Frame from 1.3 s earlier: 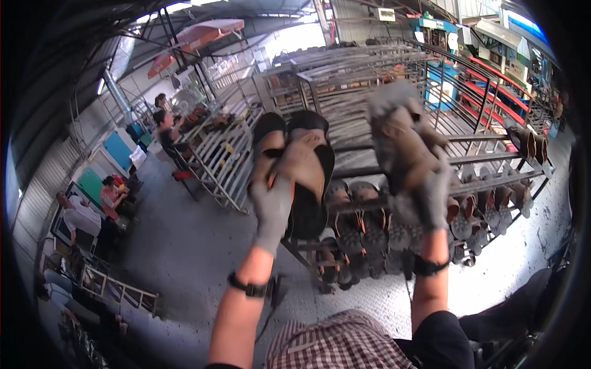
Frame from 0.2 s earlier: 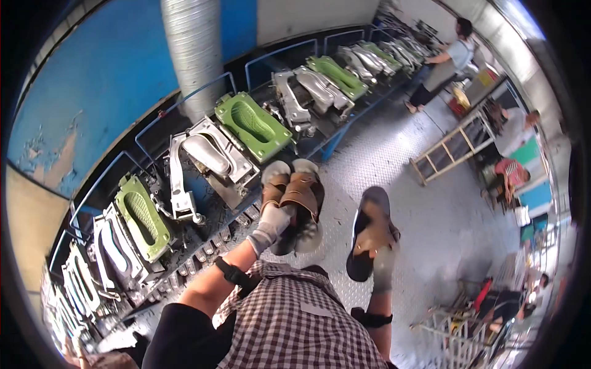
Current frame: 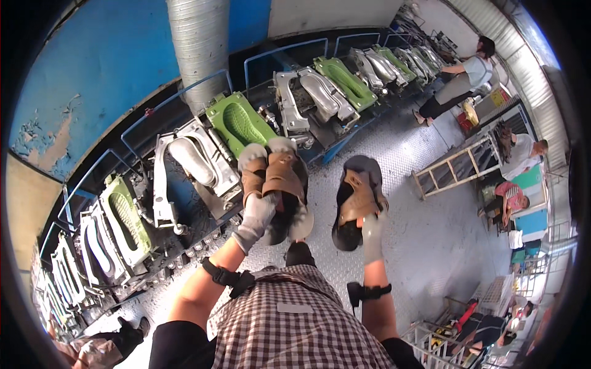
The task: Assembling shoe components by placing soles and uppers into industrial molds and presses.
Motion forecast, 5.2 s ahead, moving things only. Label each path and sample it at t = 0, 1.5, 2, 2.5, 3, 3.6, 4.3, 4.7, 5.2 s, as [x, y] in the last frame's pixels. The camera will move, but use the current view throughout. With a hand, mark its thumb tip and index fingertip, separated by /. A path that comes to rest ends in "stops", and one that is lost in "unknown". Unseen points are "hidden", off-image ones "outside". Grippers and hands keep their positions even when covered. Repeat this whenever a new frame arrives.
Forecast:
brown sandal upper with blue insole: [359, 201] [201, 117] [195, 183] [203, 169] [198, 164] [186, 171] stops
brown sandal upper with blue insole: hidden hidden hidden hidden hidden [329, 79] [319, 105] [322, 112] [322, 97]
bunch of brown sandal uppers: [276, 187] [345, 80] [345, 80] [345, 80] [345, 80] hidden hidden hidden hidden
left hand: [283, 192]/[277, 176] [191, 157]/[202, 159] [192, 195]/[200, 186] [201, 156]/[187, 152] [200, 174]/[187, 176] [317, 102]/[313, 104] [348, 145]/[346, 135] [319, 107]/[316, 111] [318, 95]/[307, 98]
right hand: [370, 208]/[378, 195] [219, 128]/[219, 119] [211, 201]/[209, 189] [215, 172]/[215, 156] [271, 132]/[275, 124] [346, 94]/[345, 91] [332, 122]/[327, 119] [329, 116]/[325, 105] [330, 97]/[325, 86]

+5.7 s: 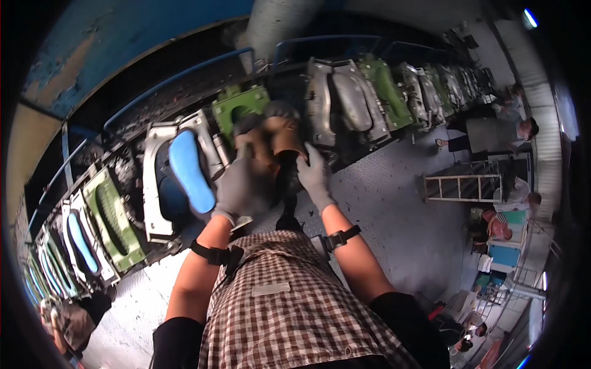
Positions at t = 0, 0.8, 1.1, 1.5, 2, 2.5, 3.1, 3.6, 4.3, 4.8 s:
brown sandal upper with blue insole: [256, 152] [387, 103] [378, 68] [354, 97] [349, 118] [351, 97] [359, 96] stops
brown sandal upper with blue insole: [286, 138] [393, 88] [393, 88] [393, 88] [393, 88] [393, 88] [409, 91] [444, 100] [428, 81] [432, 98]
silver metal shoe last: [352, 101] [345, 100] [340, 105] [352, 135] hidden hidden hidden hidden hidden hidden
silver metal shoe last: hidden [426, 90] [426, 90] [426, 90] [426, 90] [426, 90] [426, 90] [426, 90] [426, 110] hidden
left hand: [255, 175]/[237, 144] [340, 98]/[320, 94] [333, 90]/[332, 97] [351, 131]/[346, 129] [345, 105]/[323, 98] [341, 86]/[316, 81] [396, 96]/[391, 93] [420, 128]/[417, 122] [419, 100]/[410, 100] [431, 132]/[433, 125]
right hand: [297, 155]/[306, 139] [386, 122]/[382, 119] [380, 89]/[381, 80] [353, 121]/[349, 110] [349, 124]/[347, 113] [356, 98]/[353, 83] [414, 108]/[412, 103] [449, 111]/[448, 108] [426, 100]/[424, 94] [437, 122]/[432, 116]

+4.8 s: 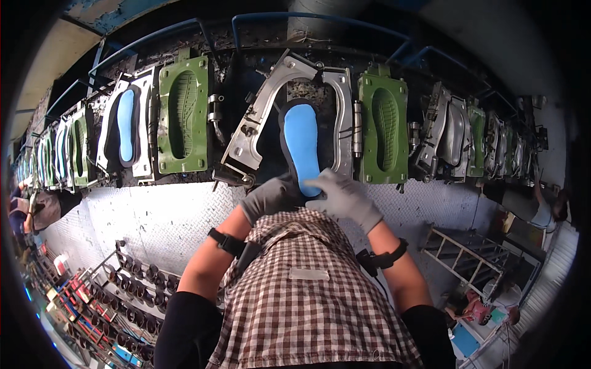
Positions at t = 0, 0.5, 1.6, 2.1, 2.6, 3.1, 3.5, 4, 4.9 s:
brown sandal upper with blue insole: [302, 148] [321, 137] [242, 140] [242, 140] [242, 140] [242, 140] [242, 140] [242, 140] hidden
pair of brown sandal uppers: hidden hidden hidden hidden hidden [245, 278] [214, 282] [250, 270] hidden
pair of brown sandal uppers: hidden hidden hidden hidden hidden [210, 262] [197, 234] [330, 205] [504, 149]
left hand: [296, 208]/[306, 199] [322, 127]/[321, 122] [238, 279]/[239, 275] [246, 291]/[249, 290] [234, 287]/[239, 284] [245, 280]/[249, 281] [221, 286]/[220, 284] [249, 279]/[225, 262] [499, 143]/[494, 145]
right hand: [313, 199]/[309, 183] [329, 146]/[339, 131] [240, 223]/[229, 220] [212, 271]/[207, 268] [215, 289]/[212, 288] [211, 259]/[209, 254] [209, 237]/[207, 226] [344, 226]/[351, 218] [502, 170]/[503, 168]

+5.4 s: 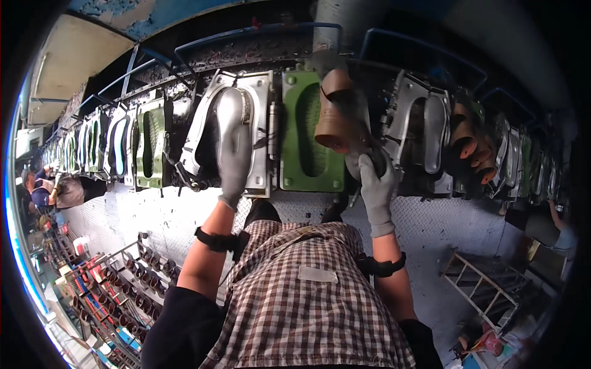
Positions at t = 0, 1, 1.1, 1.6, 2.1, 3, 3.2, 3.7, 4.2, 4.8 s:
brown sandal upper with blue insole: [342, 115] [224, 155] [231, 155] [240, 128] [236, 128] [242, 131] stops
brown sandal upper with blue insole: hidden hidden hidden hidden [461, 138] [446, 115] [414, 121] [418, 155] [425, 134] [437, 141]
silver metal shoe last: [433, 134] [433, 134] [433, 134] [433, 134] [433, 134] [404, 155] hidden hidden hidden hidden
left hand: [245, 134]/[243, 126] [223, 174]/[217, 152] [224, 142]/[228, 134] [242, 110]/[235, 93] [236, 137]/[218, 120] [416, 144]/[408, 139] [410, 166]/[409, 160] [415, 154]/[412, 153] [423, 122]/[416, 120] [464, 145]/[461, 126]
right hand: [362, 157]/[369, 144] [232, 168]/[241, 145] [245, 163]/[255, 139] [254, 134]/[261, 111] [426, 160]/[440, 163] [440, 140]/[439, 129] [425, 153]/[420, 141] [424, 165]/[427, 150] [437, 142]/[442, 122] [499, 176]/[501, 167]

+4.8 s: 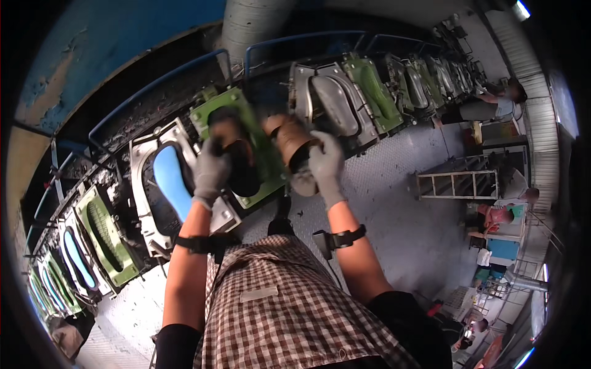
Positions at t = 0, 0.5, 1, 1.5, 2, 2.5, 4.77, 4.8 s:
brown sandal upper with blue insole: [235, 149] [371, 108] [364, 71] [343, 117] [342, 122] [346, 106] [338, 110] [338, 110]
brown sandal upper with blue insole: [292, 148] [403, 93] [403, 93] [403, 93] [403, 93] [403, 93] [417, 88] [415, 87]
silver metal shoe last: [334, 105] [334, 105] [333, 121] hidden hidden hidden hidden hidden
left hand: [229, 154]/[217, 134] [358, 128]/[347, 105] [329, 104]/[327, 108] [330, 135]/[336, 127] [342, 105]/[320, 96] [345, 108]/[322, 101] [411, 83]/[402, 83] [410, 81]/[401, 82]
right hand: [316, 146]/[316, 132] [369, 135]/[366, 128] [370, 91]/[370, 83] [346, 140]/[340, 131] [345, 129]/[345, 117] [373, 108]/[373, 95] [419, 89]/[417, 79] [418, 88]/[417, 78]

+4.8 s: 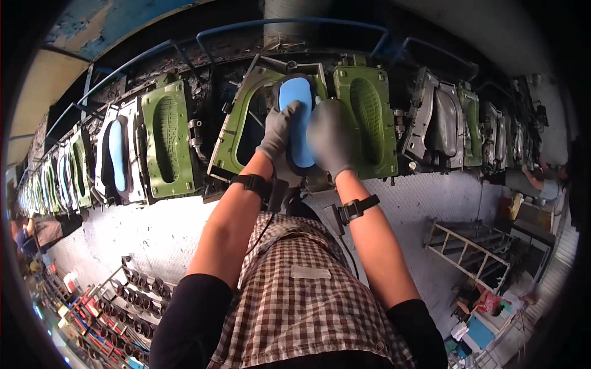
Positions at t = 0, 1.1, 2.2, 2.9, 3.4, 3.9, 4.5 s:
brown sandal upper with blue insole: [298, 122] hidden hidden hidden [153, 190] stops
pair of brown sandal uppers: hidden hidden hidden hidden [173, 290] [158, 274] [164, 262]
pair of brown sandal uppers: hidden hidden hidden hidden [147, 283] [147, 259] [173, 215]
left hand: [298, 108]/[296, 105] [224, 311]/[229, 309] [165, 302]/[172, 303] [181, 300]/[185, 301] [162, 283]/[164, 278] [164, 277]/[165, 273] [167, 258]/[148, 249]
right hand: [315, 123]/[317, 102] [179, 272]/[173, 268] [143, 289]/[135, 282] [153, 298]/[155, 297] [149, 283]/[151, 276] [153, 260]/[148, 256] [179, 231]/[174, 225]

